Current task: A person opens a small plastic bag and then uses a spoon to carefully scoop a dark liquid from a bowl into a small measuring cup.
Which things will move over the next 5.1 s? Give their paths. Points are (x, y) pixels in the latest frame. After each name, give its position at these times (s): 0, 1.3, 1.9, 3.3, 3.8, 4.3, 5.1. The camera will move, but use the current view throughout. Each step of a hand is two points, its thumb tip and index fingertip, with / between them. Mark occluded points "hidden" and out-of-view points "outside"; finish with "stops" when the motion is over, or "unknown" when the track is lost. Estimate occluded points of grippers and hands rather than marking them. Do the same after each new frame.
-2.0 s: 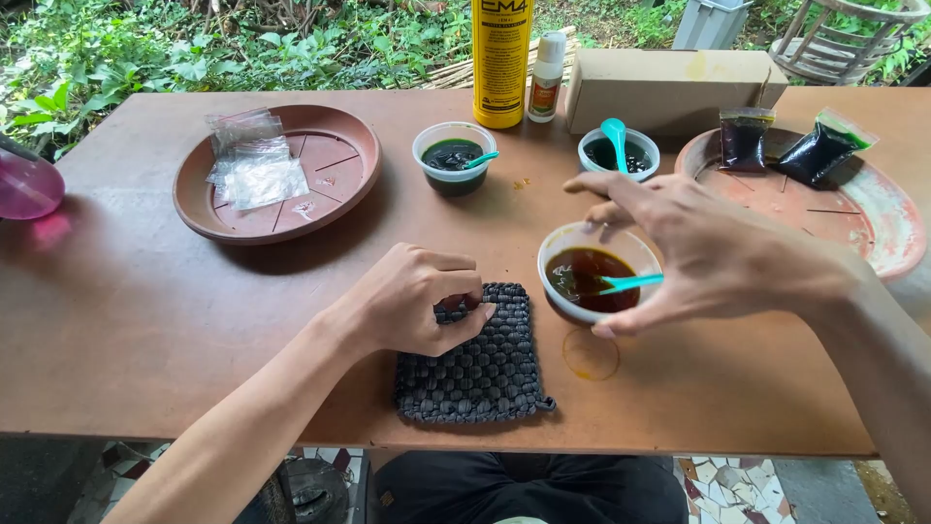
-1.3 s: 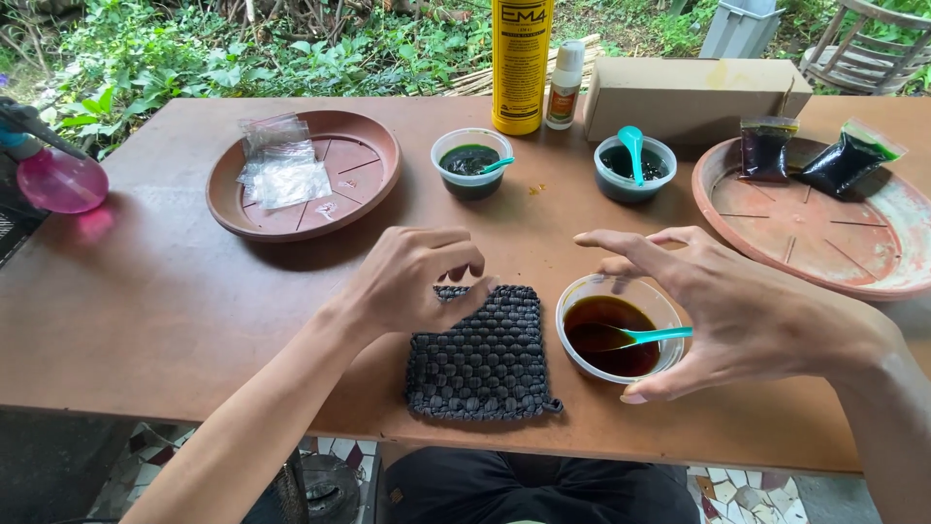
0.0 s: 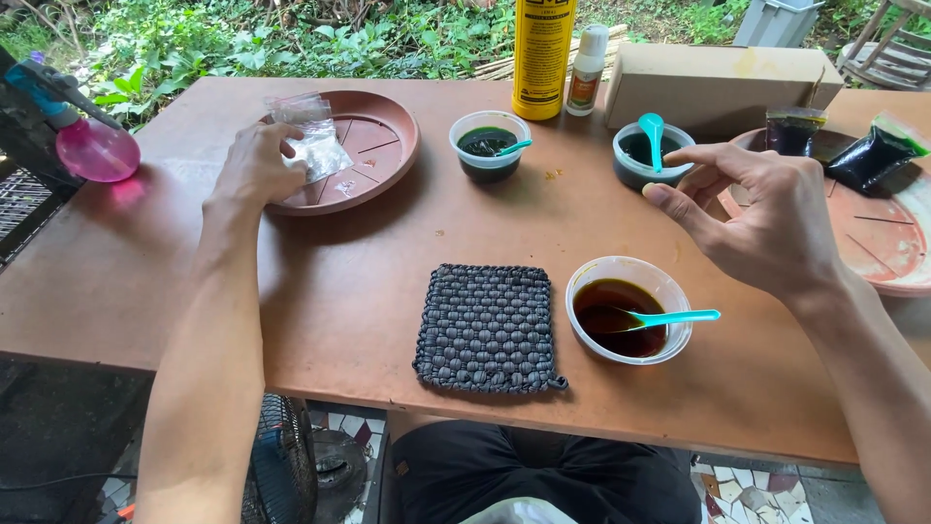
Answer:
small clear zip bag: (319, 156) (327, 152) (373, 121) (523, 203) (545, 195) (554, 183) (570, 186)
left hand: (295, 167)/(301, 137) (322, 175)/(317, 135) (376, 129)/(343, 101) (543, 236)/(558, 181) (537, 247)/(571, 193) (561, 231)/(562, 166) (569, 225)/(559, 152)
right hand: (652, 195)/(666, 165) (658, 190)/(674, 166) (663, 186)/(676, 165) (564, 235)/(533, 232) (547, 248)/(552, 253) (564, 214)/(560, 201) (567, 211)/(585, 160)

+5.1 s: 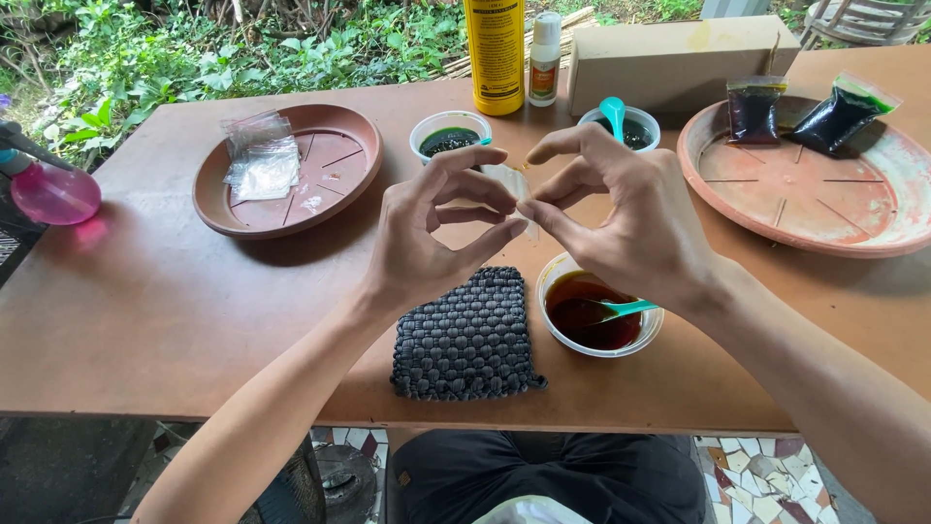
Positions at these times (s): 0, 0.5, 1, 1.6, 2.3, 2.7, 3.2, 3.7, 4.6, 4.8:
small clear zip bag: (509, 192) (536, 204) (541, 212) (531, 219) (526, 215) (524, 214) (537, 198) (541, 192) (534, 165) (529, 160)
left hand: (523, 227)/(503, 154) (526, 231)/(504, 155) (514, 219)/(492, 144) (520, 234)/(509, 153) (525, 249)/(525, 182) (538, 268)/(539, 216) (540, 253)/(520, 219) (528, 246)/(548, 222) (490, 208)/(498, 195) (483, 197)/(486, 185)
right hand: (521, 213)/(532, 160) (524, 212)/(514, 156) (523, 215)/(515, 155) (531, 224)/(507, 168) (544, 210)/(529, 190) (536, 212)/(530, 174) (544, 206)/(534, 161) (532, 200)/(537, 137) (584, 114)/(577, 132) (585, 113)/(580, 136)

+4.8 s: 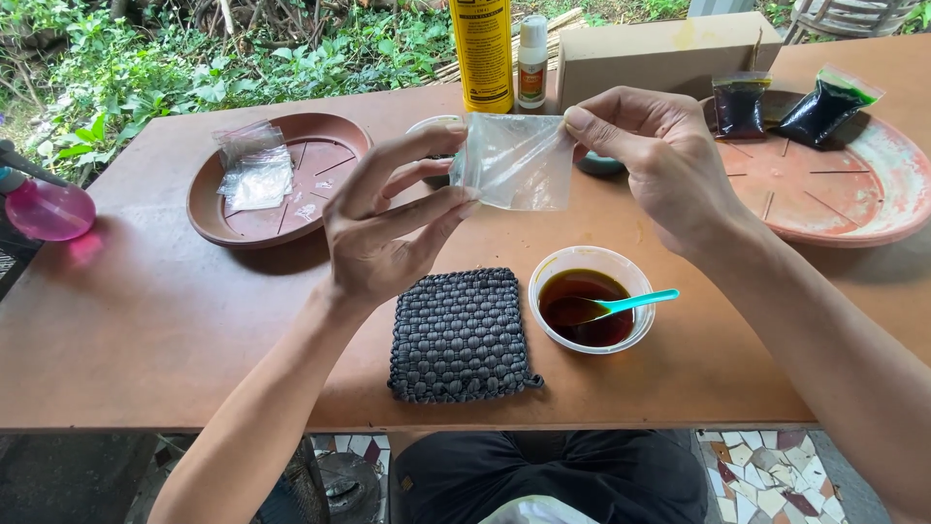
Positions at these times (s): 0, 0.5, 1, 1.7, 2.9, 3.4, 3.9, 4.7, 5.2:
teal plastic spoon: (617, 306) (617, 306) (617, 306) (617, 306) (617, 306) (617, 306) (617, 306) (617, 306) (572, 266)
small clear zip bag: (515, 162) (479, 123) (483, 129) (500, 186) (480, 211) (481, 203) (487, 208) stops
left hand: (471, 200)/(472, 187) (444, 178)/(438, 168) (447, 176)/(440, 166) (505, 227)/(486, 213) (521, 236)/(486, 149) (521, 232)/(485, 149) (520, 222)/(493, 173) (507, 218)/(500, 207) (510, 224)/(504, 214)
right hand: (569, 114)/(565, 137) (545, 157)/(540, 165) (542, 171)/(537, 173) (506, 249)/(494, 147) (522, 226)/(499, 196) (526, 232)/(495, 194) (572, 207)/(583, 176) (637, 298)/(673, 268) (569, 261)/(577, 267)

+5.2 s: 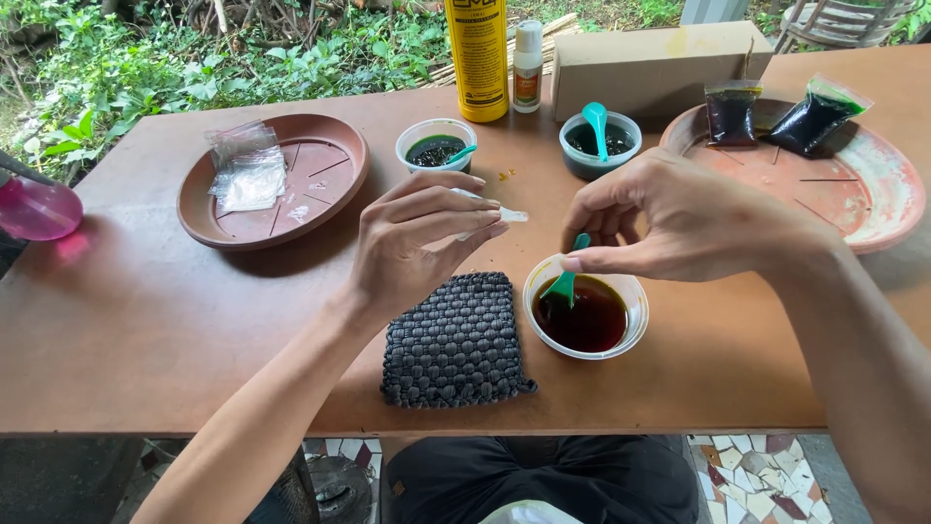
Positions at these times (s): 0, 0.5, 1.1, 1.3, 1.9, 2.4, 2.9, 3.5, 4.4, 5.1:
teal plastic spoon: (569, 272) (554, 263) (582, 244) (582, 247) (580, 259) (585, 247) (596, 210) (564, 229) (589, 246) (582, 260)
small clear zip bag: (489, 213) (486, 246) (506, 266) (504, 272) (506, 276) (510, 273) (508, 281) (507, 283) (516, 280) (512, 277)
left hand: (506, 230)/(500, 219) (519, 264)/(508, 217) (527, 293)/(529, 236) (529, 302)/(534, 244) (528, 307)/(542, 241) (530, 302)/(537, 236) (533, 300)/(533, 196) (530, 289)/(533, 186) (533, 298)/(536, 190) (529, 294)/(529, 184)
right hand: (565, 267)/(572, 272) (546, 238)/(558, 255) (587, 189)/(591, 218) (583, 193)/(587, 222) (568, 205)/(570, 236) (580, 183)/(584, 221) (617, 142)/(607, 179) (582, 200)/(570, 206) (585, 185)/(586, 215) (573, 198)/(577, 234)

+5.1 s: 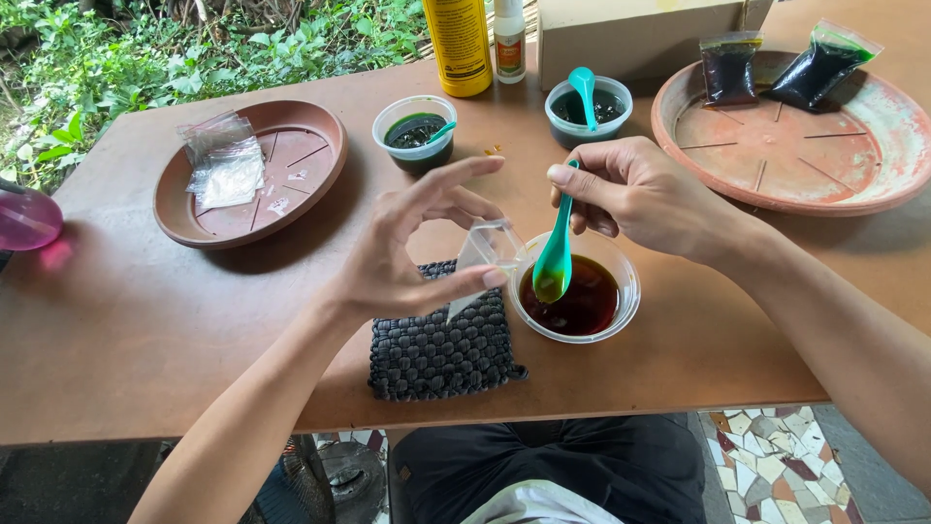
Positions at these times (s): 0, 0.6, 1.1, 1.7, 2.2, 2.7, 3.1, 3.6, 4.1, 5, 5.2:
teal plastic spoon: (559, 240) (579, 202) (549, 205) (515, 223) (520, 225) (561, 180) (578, 204) (557, 234) (556, 246) (551, 195) (522, 212)
left hand: (503, 280)/(496, 162) (508, 296)/(510, 175) (511, 293)/(507, 170) (506, 293)/(512, 184) (506, 279)/(511, 241) (506, 276)/(512, 226) (503, 282)/(512, 227) (505, 284)/(520, 232) (507, 288)/(519, 234) (508, 281)/(515, 238) (511, 279)/(510, 243)
right hand: (552, 173)/(558, 212) (585, 129)/(586, 162) (571, 129)/(565, 168) (545, 190)/(527, 202) (542, 195)/(529, 210) (614, 101)/(591, 140) (583, 120)/(589, 167) (548, 170)/(559, 208) (544, 180)/(550, 217) (581, 114)/(574, 161) (547, 181)/(541, 190)

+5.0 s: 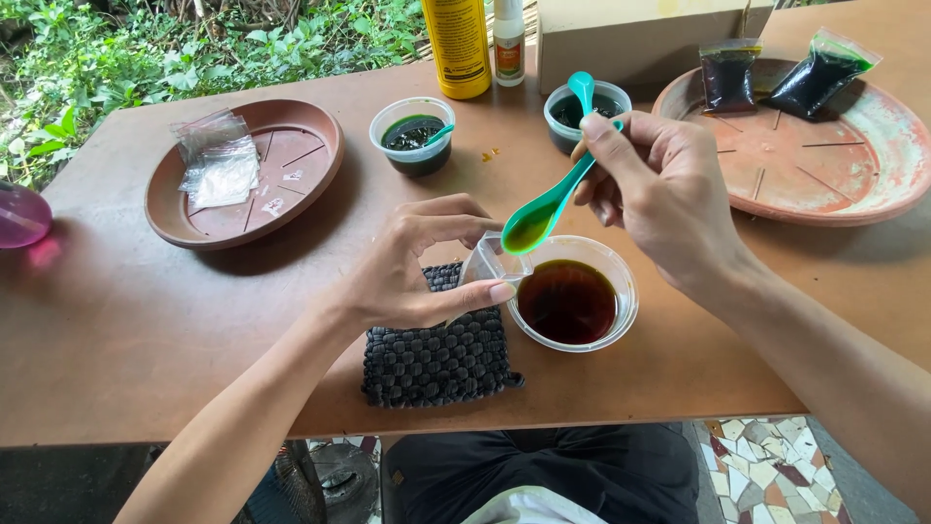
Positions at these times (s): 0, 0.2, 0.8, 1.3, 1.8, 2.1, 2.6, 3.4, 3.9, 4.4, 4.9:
teal plastic spoon: (554, 201) (526, 219) (591, 176) (560, 236) (555, 249) (559, 247) (580, 192) (544, 201) (574, 207) (555, 251) (567, 238)
right hand: (586, 120)/(578, 167) (551, 188)/(545, 197) (641, 86)/(621, 136) (557, 165)/(574, 202) (541, 188)/(552, 224) (551, 175)/(558, 215) (597, 119)/(589, 148) (585, 140)/(572, 161) (587, 125)/(592, 172) (541, 185)/(555, 223) (559, 165)/(571, 205)

